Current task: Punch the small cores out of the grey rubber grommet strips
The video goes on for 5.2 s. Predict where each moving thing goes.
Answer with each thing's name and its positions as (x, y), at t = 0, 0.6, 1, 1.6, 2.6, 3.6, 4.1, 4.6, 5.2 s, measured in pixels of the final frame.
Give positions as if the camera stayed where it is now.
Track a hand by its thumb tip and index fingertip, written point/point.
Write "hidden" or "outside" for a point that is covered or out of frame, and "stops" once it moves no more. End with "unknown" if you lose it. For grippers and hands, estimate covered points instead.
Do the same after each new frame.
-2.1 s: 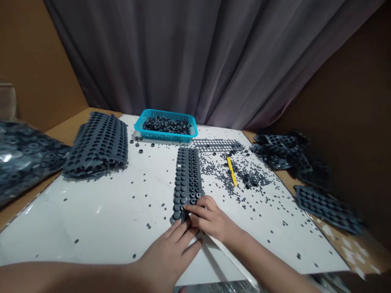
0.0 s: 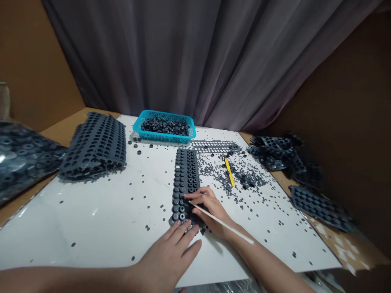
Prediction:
thin white stick: (220, 221) (218, 228) (217, 214) (217, 223) (213, 209) (211, 201) (212, 198) (213, 189) (209, 194)
left hand: (175, 290)/(200, 243) (185, 288)/(198, 242) (189, 290)/(199, 242) (190, 288)/(199, 242) (187, 267)/(199, 243) (185, 258)/(199, 242) (189, 254)/(198, 242) (189, 253)/(198, 241) (195, 252)/(198, 241)
right hand: (195, 208)/(192, 204) (188, 212)/(188, 209) (192, 198)/(191, 198) (191, 198)/(188, 198) (190, 192)/(188, 193) (188, 191)/(187, 191) (189, 190)/(187, 189) (193, 180)/(191, 181) (187, 184)/(186, 184)

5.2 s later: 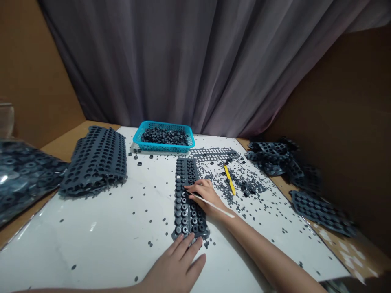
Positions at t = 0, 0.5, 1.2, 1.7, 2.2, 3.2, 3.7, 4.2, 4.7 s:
thin white stick: (211, 204) (211, 193) (208, 198) (208, 189) (207, 182) (211, 179) (207, 180) (209, 172) (206, 174)
left hand: (200, 268)/(203, 256) (200, 269)/(202, 256) (197, 267)/(203, 256) (196, 270)/(202, 256) (198, 272)/(202, 256) (200, 276)/(203, 256) (200, 272)/(203, 256) (199, 277)/(204, 256) (198, 273)/(204, 255)
right hand: (189, 195)/(188, 195) (190, 186)/(188, 187) (190, 184)/(187, 183) (189, 185)/(188, 185) (189, 175)/(188, 175) (193, 172)/(191, 173) (187, 175)/(186, 175) (190, 167)/(188, 168) (187, 172)/(186, 172)

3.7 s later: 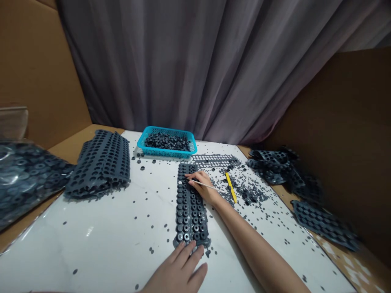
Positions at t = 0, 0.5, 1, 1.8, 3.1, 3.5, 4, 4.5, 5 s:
thin white stick: (208, 186) (210, 179) (207, 180) (204, 185) (208, 173) (205, 177) (208, 172) (205, 175) (209, 168)
right hand: (189, 181)/(188, 180) (192, 173)/(190, 174) (189, 178)/(188, 178) (189, 178)/(186, 176) (190, 172)/(189, 173) (189, 173)/(187, 172) (192, 168)/(190, 168) (189, 169)/(187, 169) (194, 163)/(192, 165)

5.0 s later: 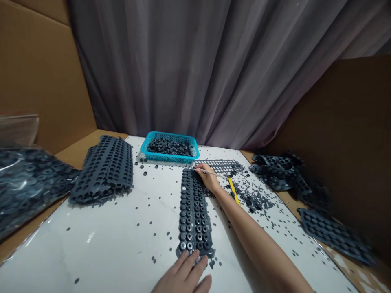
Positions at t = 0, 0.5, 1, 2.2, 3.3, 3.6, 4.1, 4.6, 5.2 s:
thin white stick: (212, 173) (206, 173) (208, 170) (205, 171) (209, 168) (205, 174) (204, 176) (204, 173) (204, 177)
right hand: (197, 169)/(195, 170) (193, 171)/(191, 171) (194, 167)/(192, 168) (189, 170)/(187, 170) (195, 165)/(193, 165) (190, 172)/(189, 174) stops

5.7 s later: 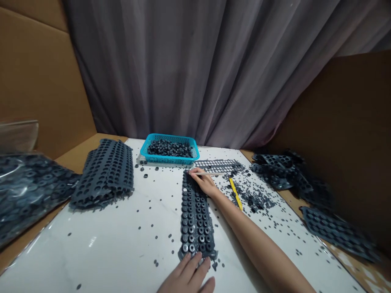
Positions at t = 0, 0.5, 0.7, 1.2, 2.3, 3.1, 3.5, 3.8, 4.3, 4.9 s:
thin white stick: (207, 174) (206, 178) (209, 177) (208, 178) (209, 180) (206, 185) (208, 184) (208, 187) (215, 179) (238, 181)
left hand: (208, 288)/(211, 277) (209, 287)/(211, 277) (208, 288)/(212, 277) (208, 287)/(211, 277) (212, 290)/(212, 277) (211, 289)/(212, 277) (208, 290)/(211, 278) outside/(212, 279) (205, 289)/(211, 278) (185, 182)/(183, 182)
right hand: (192, 173)/(191, 174) (191, 175)/(189, 177) (193, 172)/(191, 175) (191, 177)/(189, 179) (192, 178)/(190, 179) (191, 179)/(189, 180) (192, 182)/(189, 184) (191, 185)/(189, 186) (200, 172)/(198, 175) (223, 174)/(220, 178)

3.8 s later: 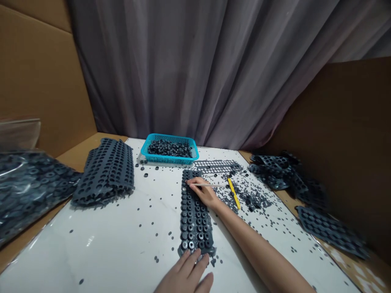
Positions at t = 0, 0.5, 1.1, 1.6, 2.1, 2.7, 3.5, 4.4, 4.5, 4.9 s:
thin white stick: (207, 186) (214, 178) (236, 180) (240, 185) (222, 180) (224, 182) (222, 185) stops
left hand: (206, 288)/(210, 274) (204, 284)/(209, 273) (184, 181)/(182, 181) (189, 173)/(188, 174) (193, 172)/(191, 175) (195, 177)/(192, 178) stops
right hand: (191, 184)/(188, 185) (199, 172)/(198, 174) (222, 173)/(218, 178) (223, 175)/(220, 177) (203, 174)/(202, 174) (205, 175)/(205, 177) (201, 180)/(204, 181) stops

